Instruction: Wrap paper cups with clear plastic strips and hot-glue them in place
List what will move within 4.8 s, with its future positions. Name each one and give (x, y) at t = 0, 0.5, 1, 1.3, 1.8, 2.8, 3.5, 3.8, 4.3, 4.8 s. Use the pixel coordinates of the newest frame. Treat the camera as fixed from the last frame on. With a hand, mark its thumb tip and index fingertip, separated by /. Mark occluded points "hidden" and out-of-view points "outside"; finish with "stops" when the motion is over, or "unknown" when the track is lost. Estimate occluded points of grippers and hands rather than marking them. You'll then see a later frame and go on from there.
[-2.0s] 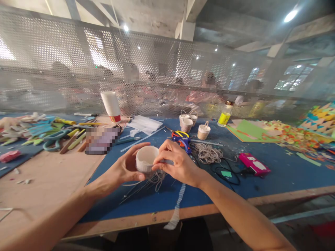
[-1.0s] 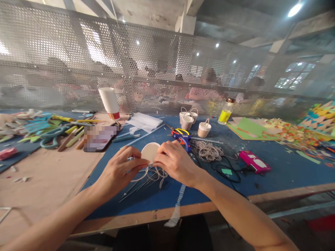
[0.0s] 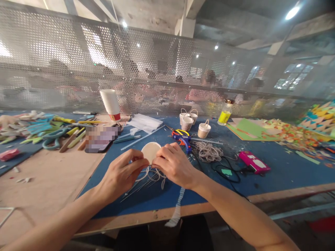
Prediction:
short white paper cup: (151, 153) (151, 152) (147, 159) (145, 159) (142, 154) (143, 154) (141, 151) stops
clear plastic strip: hidden hidden hidden hidden (155, 167) (159, 167) (159, 169) (159, 161) (159, 163) (159, 164)
left hand: (144, 164)/(150, 163) (149, 164)/(144, 143) (148, 162)/(151, 153) (146, 164)/(149, 152) (146, 163)/(145, 145) (148, 161)/(146, 145) (147, 158)/(143, 144) (145, 156)/(142, 143) (146, 160)/(141, 142) (146, 161)/(139, 141)
right hand: (154, 164)/(154, 164) (154, 160)/(155, 159) (151, 163)/(152, 162) (152, 164)/(153, 162) (155, 161)/(153, 154) (155, 158)/(156, 157) (156, 158)/(155, 154) (180, 130)/(179, 129) (183, 143)/(189, 137) (187, 133)/(189, 133)

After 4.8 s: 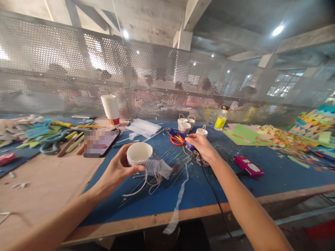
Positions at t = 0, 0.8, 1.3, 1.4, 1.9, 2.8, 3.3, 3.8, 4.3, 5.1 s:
blue hot glue gun: (183, 139) (175, 139) (174, 152) (174, 153) (172, 157) (170, 160) (169, 160) (169, 159) (170, 158) (171, 155)
left hand: (146, 165)/(140, 146) (147, 166)/(136, 146) (143, 164)/(134, 144) (143, 164)/(134, 144) (140, 162)/(135, 143) (137, 161)/(137, 144) (138, 161)/(138, 144) stops
right hand: (185, 138)/(187, 137) (179, 148)/(176, 145) (174, 163)/(175, 162) (174, 164)/(172, 161) (171, 167)/(176, 165) (170, 169)/(177, 167) (168, 170)/(176, 168) (168, 169)/(178, 166) (169, 166)/(179, 164) (171, 160)/(181, 161)

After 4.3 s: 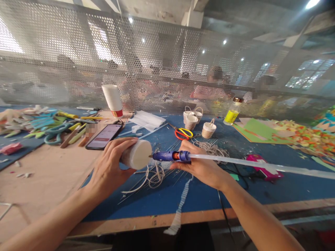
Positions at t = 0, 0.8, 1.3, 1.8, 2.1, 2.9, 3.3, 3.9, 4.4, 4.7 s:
short white paper cup: (138, 154) (139, 155) (136, 152) (136, 151) (135, 150) (134, 148) (135, 148) (139, 152) (142, 156) (142, 157)
blue hot glue gun: (173, 156) (175, 153) (175, 153) (173, 157) (174, 150) (178, 139) (181, 145) stops
left hand: (136, 159)/(137, 140) (138, 160)/(136, 141) (139, 159)/(133, 139) (142, 159)/(132, 138) (144, 159)/(131, 138) (143, 158)/(133, 138) (143, 158)/(134, 139) (147, 166)/(140, 143) (148, 171)/(142, 147) (149, 173)/(142, 148)
right hand: (171, 166)/(183, 163) (175, 159)/(186, 160) (173, 160)/(185, 161) (171, 168)/(183, 164) (170, 162)/(173, 161) (175, 143)/(178, 147) (169, 142)/(170, 143) (155, 156)/(159, 155) (156, 155)/(162, 155) (157, 154)/(162, 155)

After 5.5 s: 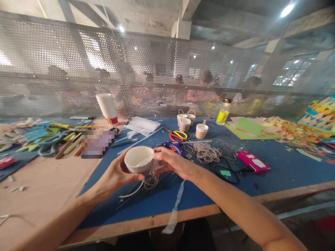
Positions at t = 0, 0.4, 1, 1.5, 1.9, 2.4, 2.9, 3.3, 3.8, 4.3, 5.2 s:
short white paper cup: (139, 161) (142, 157) (136, 170) (138, 164) (140, 161) (147, 153) (152, 148) (153, 146) (152, 146) (160, 139) (161, 138)
clear plastic strip: (157, 165) (154, 164) (150, 172) (152, 168) (154, 165) (159, 158) (161, 156) (162, 155) (159, 159) (162, 155) (166, 153)
left hand: (145, 176)/(143, 151) (144, 171)/(135, 139) (140, 185)/(149, 166) (141, 173)/(145, 168) (139, 170)/(137, 158) (127, 159)/(131, 152) (132, 161)/(135, 160) (131, 160)/(131, 159) (140, 155)/(139, 142) (148, 160)/(146, 152) (146, 155)/(144, 156)
right hand: (152, 155)/(150, 154) (153, 154)/(147, 156) (147, 162)/(142, 168) (149, 157)/(145, 164) (151, 156)/(147, 162) (156, 150)/(156, 151) (161, 145)/(161, 145) (163, 143)/(163, 144) (162, 144)/(162, 144) (169, 137)/(168, 139) (171, 136)/(170, 138)

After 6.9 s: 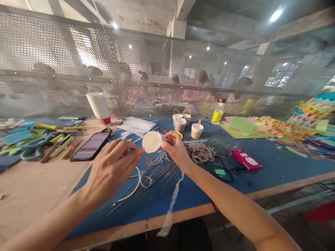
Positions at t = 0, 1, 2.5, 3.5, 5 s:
left hand: (139, 154)/(145, 150) (149, 157)/(152, 156) (142, 151)/(146, 150) (151, 156)/(152, 156) (148, 150)/(149, 151)

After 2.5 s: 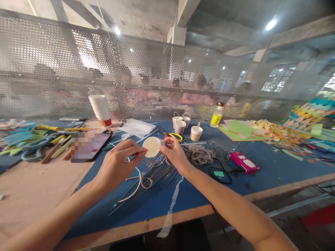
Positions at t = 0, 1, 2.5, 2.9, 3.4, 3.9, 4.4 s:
short white paper cup: (152, 147) (151, 148) (152, 144) (152, 143) (150, 143) (140, 150) (138, 155)
clear plastic strip: (163, 144) (163, 144) hidden hidden hidden (150, 158) (150, 164)
left hand: (144, 152)/(148, 151) (152, 157)/(153, 157) (149, 152)/(150, 152) (131, 142)/(130, 141) (148, 161)/(143, 139) (151, 161)/(143, 143) (147, 165)/(143, 147)
right hand: (159, 146)/(165, 140) (158, 148)/(165, 139) (160, 145)/(165, 140) (162, 143)/(166, 138) (161, 142)/(162, 139) (151, 148)/(151, 148) (150, 143)/(145, 143)

